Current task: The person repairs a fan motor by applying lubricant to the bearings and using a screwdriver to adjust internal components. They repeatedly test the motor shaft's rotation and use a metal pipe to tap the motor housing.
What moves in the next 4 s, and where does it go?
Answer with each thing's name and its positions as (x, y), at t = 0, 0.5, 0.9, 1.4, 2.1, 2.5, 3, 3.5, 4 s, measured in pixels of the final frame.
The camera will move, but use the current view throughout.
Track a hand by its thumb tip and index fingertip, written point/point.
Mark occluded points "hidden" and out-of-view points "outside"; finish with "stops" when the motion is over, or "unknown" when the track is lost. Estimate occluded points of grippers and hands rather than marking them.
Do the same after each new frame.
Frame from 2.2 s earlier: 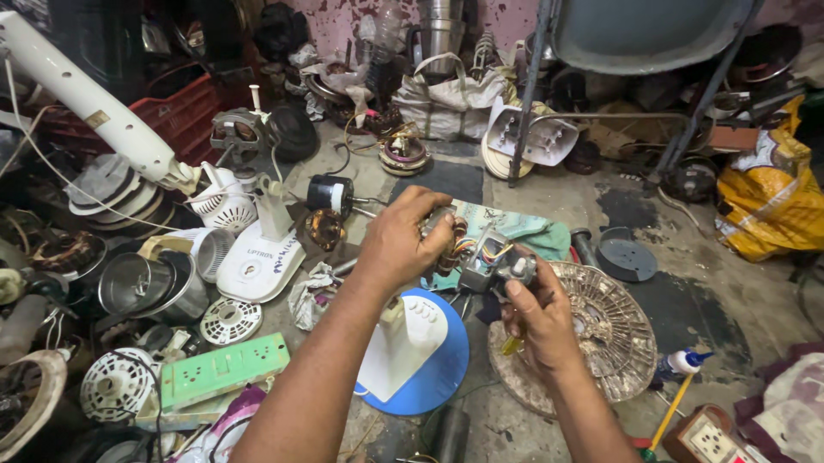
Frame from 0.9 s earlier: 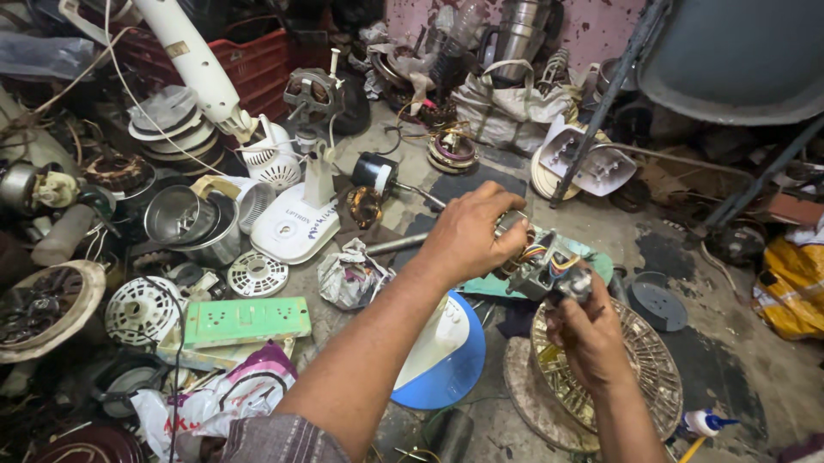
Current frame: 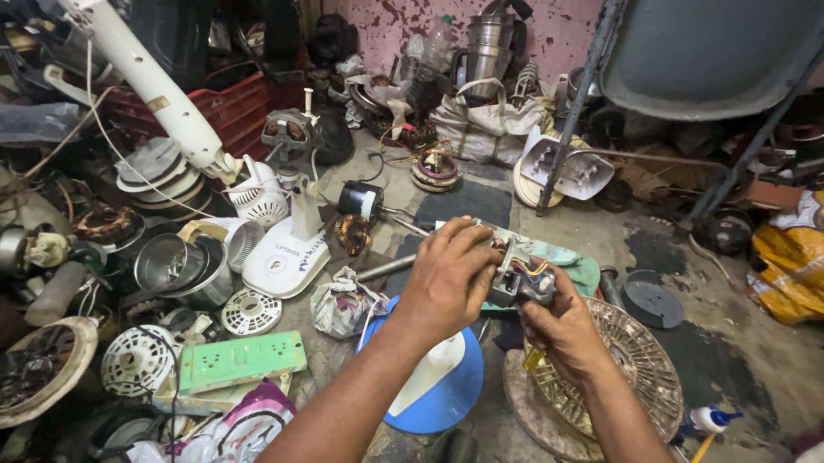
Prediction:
metal fan motor with coloured wires: (510, 271) (504, 273) (502, 274) (496, 266) (496, 268) (497, 269) (497, 268) (490, 267) (470, 261)
yellow-handled screwdriver: (533, 358) (530, 358) (524, 354) (516, 348) (511, 352) (515, 354) (519, 357) (524, 360) (532, 370)
left hand: (488, 272)/(495, 256) (472, 228)/(483, 223) (479, 224)/(493, 212) (473, 223)/(493, 220) (471, 228)/(490, 219) (468, 229)/(489, 222) (467, 226)/(487, 218) (470, 222)/(466, 215) (482, 313)/(433, 209)
right hand: (524, 308)/(533, 262) (501, 312)/(520, 260) (491, 309)/(511, 255) (489, 299)/(510, 255) (487, 294)/(499, 267) (481, 300)/(506, 252) (478, 294)/(503, 248) (519, 294)/(514, 267) (510, 305)/(524, 276)

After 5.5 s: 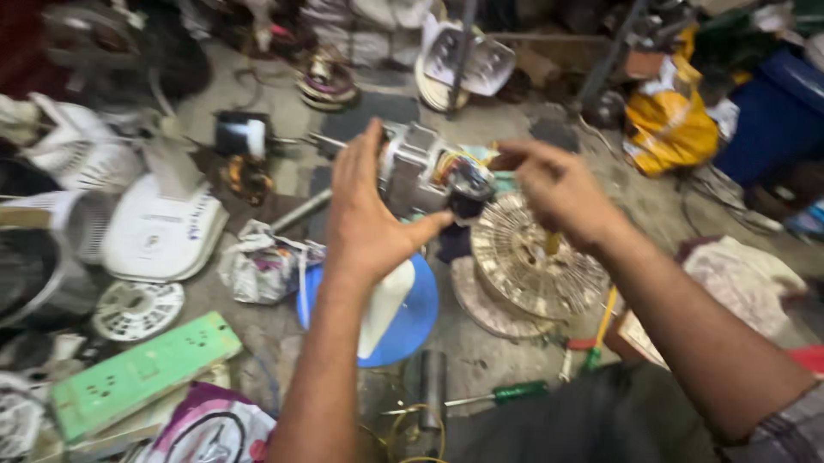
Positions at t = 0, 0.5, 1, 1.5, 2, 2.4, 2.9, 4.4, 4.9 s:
metal fan motor with coloured wires: (422, 171) (417, 163) (419, 162) (417, 157) (418, 158) (419, 159) (417, 159) (407, 170) (403, 169)
yellow-handled screwdriver: (552, 240) hidden hidden hidden hidden hidden hidden hidden (492, 189)
left hand: (438, 223)/(366, 128) (441, 225)/(368, 115) (404, 223)/(356, 115) (405, 219)/(357, 135) (407, 223)/(359, 139) (406, 223)/(359, 140) (408, 223)/(361, 140) (413, 219)/(354, 139) (406, 213)/(351, 129)
right hand: (518, 183)/(508, 162) (500, 300)/(513, 290) (513, 270)/(510, 263) (442, 231)/(439, 221) (441, 223)/(442, 215) (441, 225)/(441, 217) (450, 222)/(451, 210) (451, 141)/(449, 139) (443, 143)/(440, 141)

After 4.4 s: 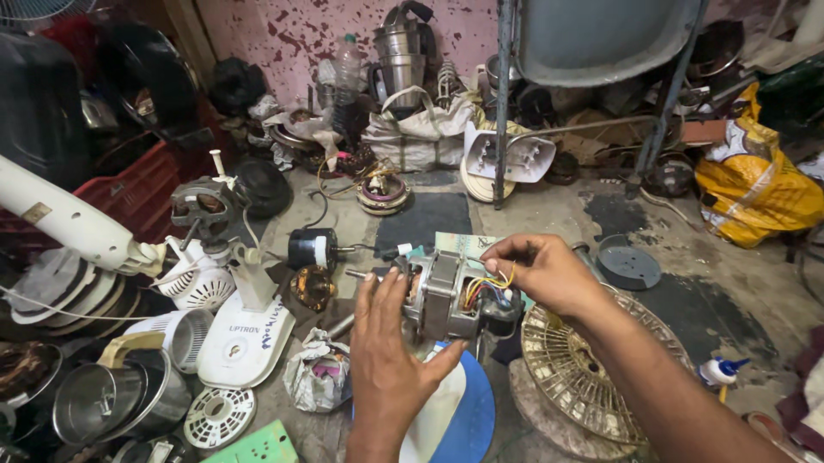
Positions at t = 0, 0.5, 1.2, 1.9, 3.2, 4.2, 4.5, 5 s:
metal fan motor with coloured wires: (451, 296) (447, 296) (446, 300) (442, 305) (451, 317) (522, 408) (517, 412) (508, 402)
yellow-handled screwdriver: hidden (537, 310) (529, 317) (540, 315) (518, 309) (611, 425) (587, 413) (581, 399)
left hand: (457, 345)/(400, 277) (450, 340)/(397, 270) (450, 345)/(397, 267) (448, 347)/(402, 268) (456, 365)/(407, 269) (554, 425)/(500, 348) (550, 434)/(494, 351) (539, 434)/(485, 344)
right hand: (492, 265)/(490, 261) (484, 268)/(481, 265) (519, 233)/(508, 257) (526, 322)/(518, 295) (528, 315)/(519, 312) (601, 403)/(581, 408) (598, 409)/(582, 410) (595, 415)/(587, 392)

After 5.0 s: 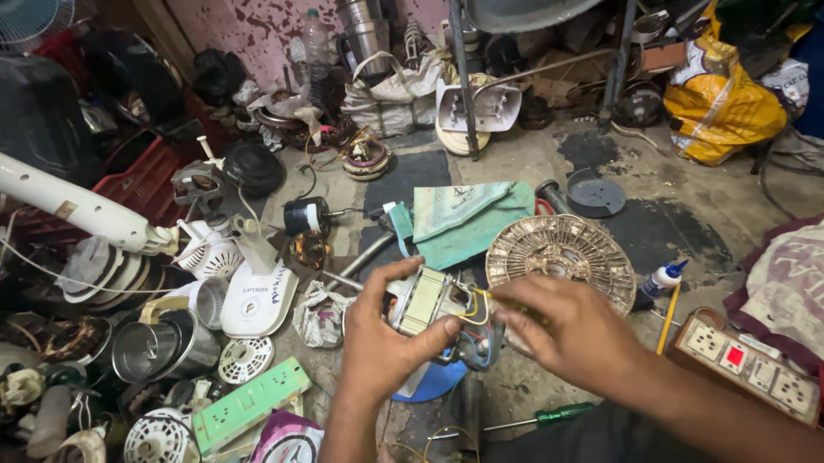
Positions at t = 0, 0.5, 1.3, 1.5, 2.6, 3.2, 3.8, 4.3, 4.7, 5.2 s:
metal fan motor with coloured wires: (431, 306) (427, 312) (422, 310) (423, 303) (421, 313) (420, 312) (418, 304) (415, 305) (420, 299) (418, 295)
yellow-handled screwdriver: (496, 301) (533, 326) (491, 304) (518, 308) (525, 324) (485, 300) (479, 294) (474, 290) (494, 295) (477, 282)
left hand: (453, 326)/(415, 265) (448, 330)/(419, 274) (445, 324)/(414, 269) (445, 321)/(415, 266) (447, 335)/(417, 276) (444, 334)/(415, 273) (441, 322)/(411, 270) (437, 318)/(408, 267) (445, 318)/(415, 267) (440, 307)/(407, 259)
right hand: (504, 311)/(502, 296) (502, 309)/(498, 311) (500, 308)/(496, 298) (481, 298)/(477, 309) (503, 309)/(484, 311) (505, 295)/(508, 285) (490, 298)/(487, 294) (491, 287)/(492, 282) (501, 283)/(503, 292) (492, 281)/(491, 278)

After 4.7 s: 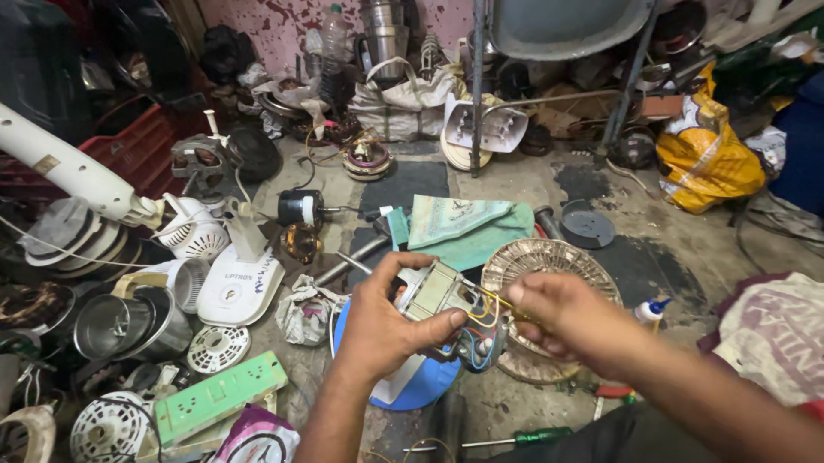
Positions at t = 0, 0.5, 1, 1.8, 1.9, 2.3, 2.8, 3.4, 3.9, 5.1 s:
metal fan motor with coloured wires: (436, 298) (434, 294) (429, 241) (425, 234) stops
yellow-handled screwdriver: (505, 304) (488, 290) (521, 335) (497, 300) (497, 299) (497, 299) (494, 293) (480, 292) (476, 293) (462, 289)
left hand: (461, 319)/(434, 267) (456, 308)/(426, 258) (429, 214)/(402, 196) (439, 282)/(383, 216) (438, 282)/(384, 216) stops
right hand: (514, 293)/(513, 302) (504, 289)/(501, 287) (525, 343)/(523, 321) (490, 309)/(488, 292) (490, 309)/(487, 291) (486, 308)/(484, 289) (481, 303)/(492, 292) (486, 289)/(490, 298) (471, 295)/(480, 294) (476, 296)/(490, 309)

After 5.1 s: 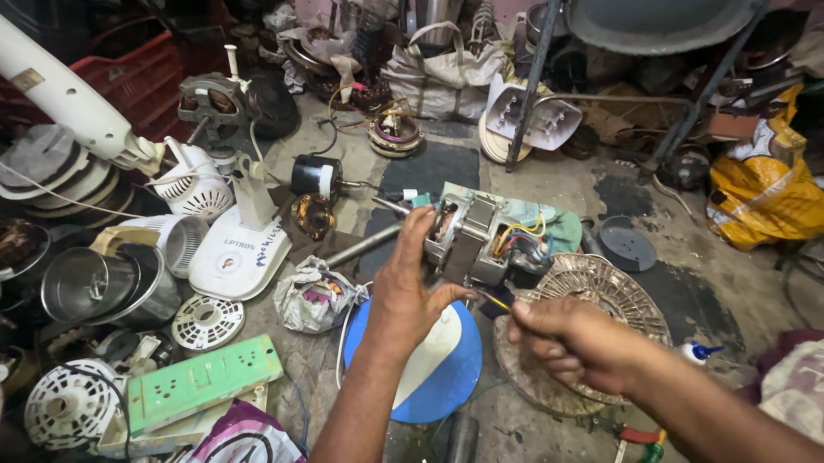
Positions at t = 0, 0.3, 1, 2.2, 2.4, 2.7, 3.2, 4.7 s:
yellow-handled screwdriver: (502, 305) (518, 308) (529, 319) (522, 324) (512, 309) (503, 313) (510, 313) (584, 436)
short dark metal pipe: (463, 440) (463, 440) (463, 440) (463, 440) (463, 440) (463, 440) (463, 440) (521, 326)
left hand: (473, 295)/(432, 212) (478, 297)/(433, 215) (473, 297)/(432, 216) (473, 295)/(433, 213) (475, 297)/(435, 215) (471, 297)/(434, 213) (473, 291)/(433, 209) (420, 223)/(422, 218)
right hand: (520, 317)/(531, 333) (528, 309)/(537, 311) (522, 323)/(535, 320) (514, 310)/(513, 338) (522, 328)/(535, 318) (517, 310)/(518, 335) (527, 319)/(516, 349) (519, 317)/(523, 301)

